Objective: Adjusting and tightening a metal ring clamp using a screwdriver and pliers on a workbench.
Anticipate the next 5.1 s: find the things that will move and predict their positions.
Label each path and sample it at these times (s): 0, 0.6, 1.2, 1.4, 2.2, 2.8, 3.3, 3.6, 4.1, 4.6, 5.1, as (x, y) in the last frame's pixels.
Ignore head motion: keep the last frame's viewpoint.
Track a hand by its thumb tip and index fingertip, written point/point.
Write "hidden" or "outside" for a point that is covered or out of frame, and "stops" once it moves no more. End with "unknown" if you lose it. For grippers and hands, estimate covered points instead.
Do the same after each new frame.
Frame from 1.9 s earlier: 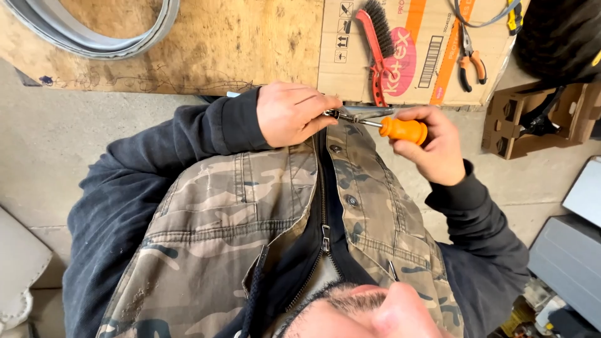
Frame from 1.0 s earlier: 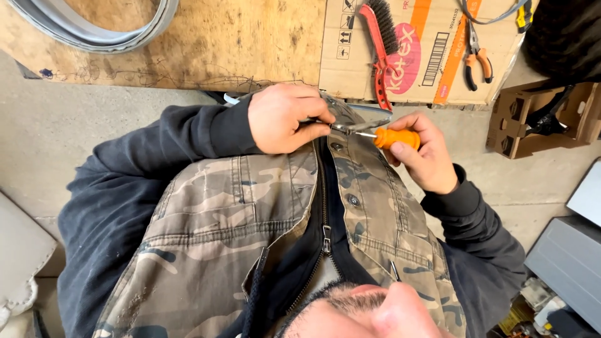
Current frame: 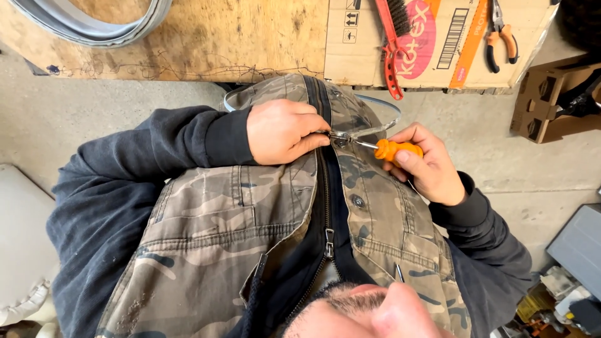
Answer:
orange-handled screwdriver: (390, 150) (390, 153) (390, 154) (387, 156) (385, 159) (384, 158) (388, 142) (391, 131) (385, 136) (385, 149) (391, 144)
right hand: (400, 152)/(394, 144) (413, 133)/(388, 150) (391, 164)/(393, 146) (385, 167)/(393, 146) (394, 157)/(385, 147) (389, 168)/(382, 149) (395, 145)/(387, 134) (394, 131)/(390, 122) (388, 144)/(390, 139) (399, 134)/(388, 141) (380, 166)/(392, 142)

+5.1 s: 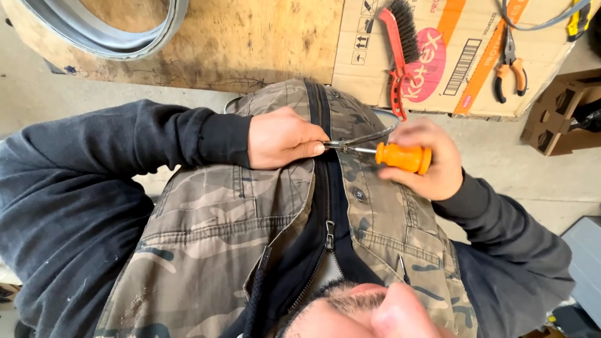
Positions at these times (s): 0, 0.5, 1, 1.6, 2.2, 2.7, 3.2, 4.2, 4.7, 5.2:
orange-handled screwdriver: (393, 155) (387, 149) (384, 159) (383, 159) (382, 163) (385, 161) (382, 162) (389, 160) (387, 159) (393, 156)
right hand: (381, 176)/(393, 153) (413, 133)/(390, 163) (392, 174)/(388, 155) (388, 169)/(392, 152) (404, 155)/(393, 157) (389, 165)/(395, 165) (402, 150)/(392, 158) (384, 171)/(400, 161) (394, 165)/(398, 150) (404, 171)/(408, 141)

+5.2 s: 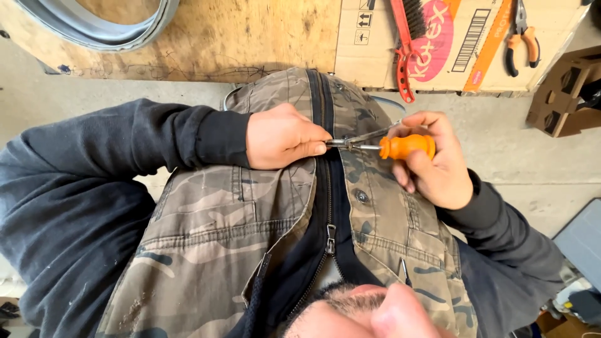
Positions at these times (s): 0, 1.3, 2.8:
right hand: (408, 164)/(413, 132) (386, 154)/(395, 149) (389, 163)/(398, 141)

